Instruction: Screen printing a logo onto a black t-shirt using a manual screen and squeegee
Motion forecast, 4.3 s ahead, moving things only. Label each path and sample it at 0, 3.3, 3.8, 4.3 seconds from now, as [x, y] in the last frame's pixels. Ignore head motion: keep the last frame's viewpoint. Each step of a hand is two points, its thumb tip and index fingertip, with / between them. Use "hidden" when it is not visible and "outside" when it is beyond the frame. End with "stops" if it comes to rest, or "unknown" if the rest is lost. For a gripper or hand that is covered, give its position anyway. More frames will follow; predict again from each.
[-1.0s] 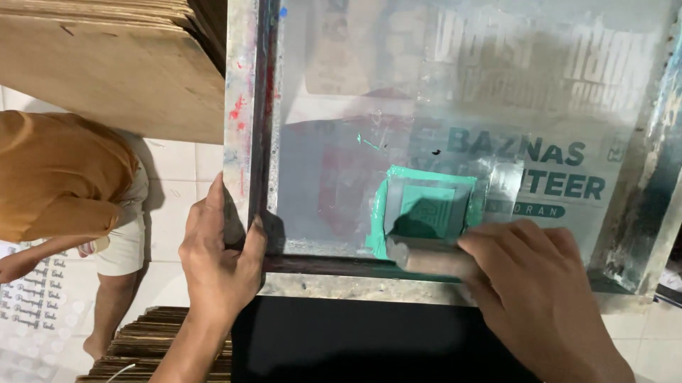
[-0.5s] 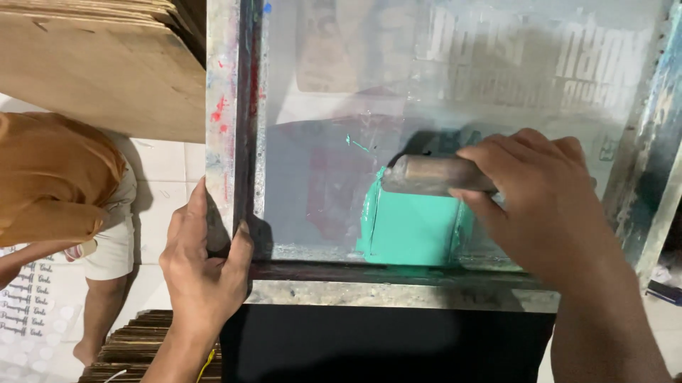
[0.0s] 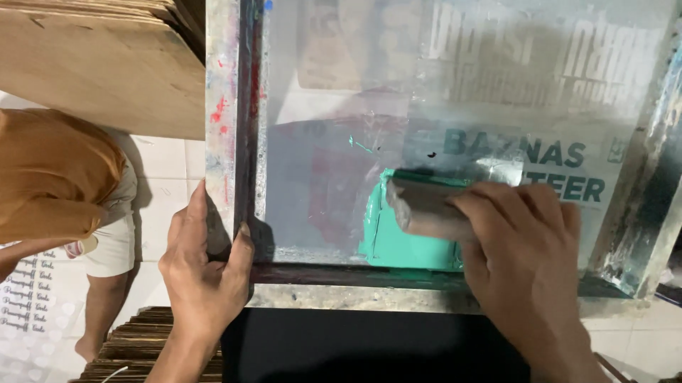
metal-framed printing screen: [448, 138] hidden outside [490, 120]
wooden squeegee: [439, 209] hidden hidden [450, 293]
left hand: [241, 230]/[198, 181] outside outside [243, 222]/[200, 168]

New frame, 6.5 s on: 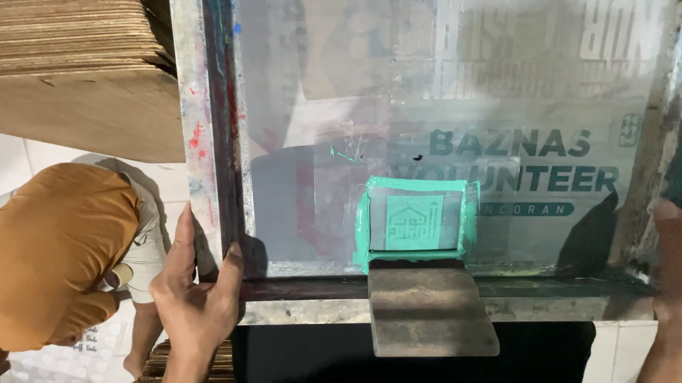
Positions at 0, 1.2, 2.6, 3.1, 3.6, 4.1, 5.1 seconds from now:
metal-framed printing screen: [437, 144] [441, 137] [461, 123] [451, 125] [440, 128] [446, 129] [459, 125]
wooden squeegee: [429, 307] [429, 307] [431, 249] [430, 265] [421, 190] [428, 260] [429, 293]
right hand: [615, 251]/[643, 195] [633, 202]/[636, 245] [460, 266]/[452, 240] [459, 292]/[441, 255] [469, 211]/[450, 180] [480, 276]/[441, 244] [521, 326]/[545, 238]

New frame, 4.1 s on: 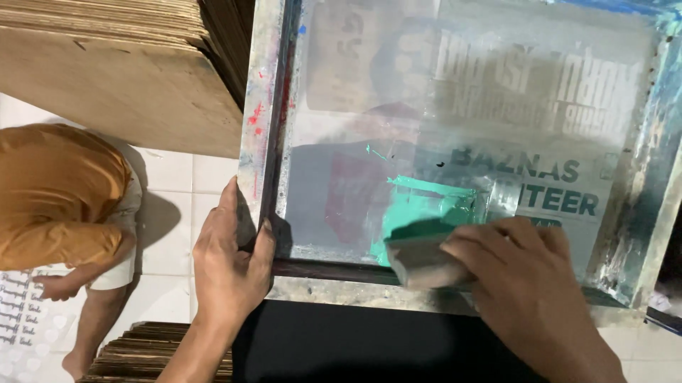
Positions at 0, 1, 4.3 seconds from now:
metal-framed printing screen: [464, 149] [471, 148] [601, 358]
wooden squeegee: [435, 261] [428, 294] outside
left hand: [263, 227]/[227, 180] [261, 228]/[227, 182] outside/[308, 338]
right hand: [477, 279]/[448, 248] [506, 328]/[532, 253] unknown

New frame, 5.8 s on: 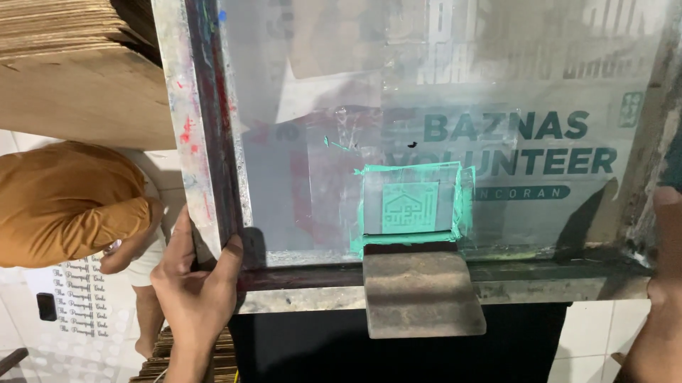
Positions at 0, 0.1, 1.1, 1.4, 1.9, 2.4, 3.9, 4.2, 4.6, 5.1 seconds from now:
metal-framed printing screen: [432, 133] [431, 133] [436, 131] [439, 129] [436, 129] [439, 128] [448, 124] stops

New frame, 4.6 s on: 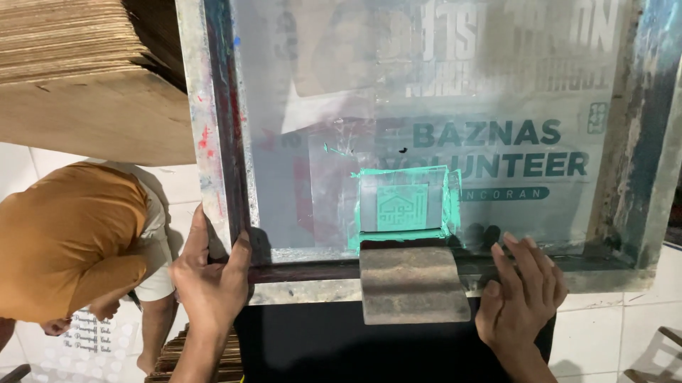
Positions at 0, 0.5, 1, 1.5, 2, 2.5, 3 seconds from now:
metal-framed printing screen: [432, 136] [429, 135] [433, 129] [429, 130] [428, 127] [425, 138] [444, 112]
wooden squeegee: [412, 283] [412, 283] [412, 239] [415, 177] [420, 205] [413, 273] [416, 279]
right hand: [500, 282]/[493, 250] [494, 298]/[493, 271] [440, 254]/[429, 231] [435, 198]/[441, 172] [462, 230]/[435, 194] [434, 278]/[417, 263] [618, 178]/[640, 211]

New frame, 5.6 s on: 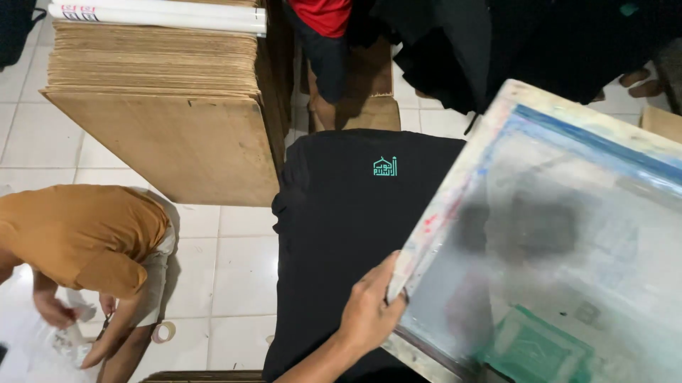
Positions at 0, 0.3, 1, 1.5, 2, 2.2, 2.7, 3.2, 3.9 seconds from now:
metal-framed printing screen: [559, 250] [473, 159] [415, 129] [410, 139] [408, 134] [407, 148] [410, 140] [409, 137] [412, 132]
wooden squeegee: hidden [444, 235] [408, 179] stops
left hand: [399, 293]/[397, 252] [344, 202]/[334, 176] [312, 162]/[292, 145] [314, 158]/[297, 141] [314, 158]/[297, 141] [314, 157]/[297, 140] [313, 159]/[293, 143] stops

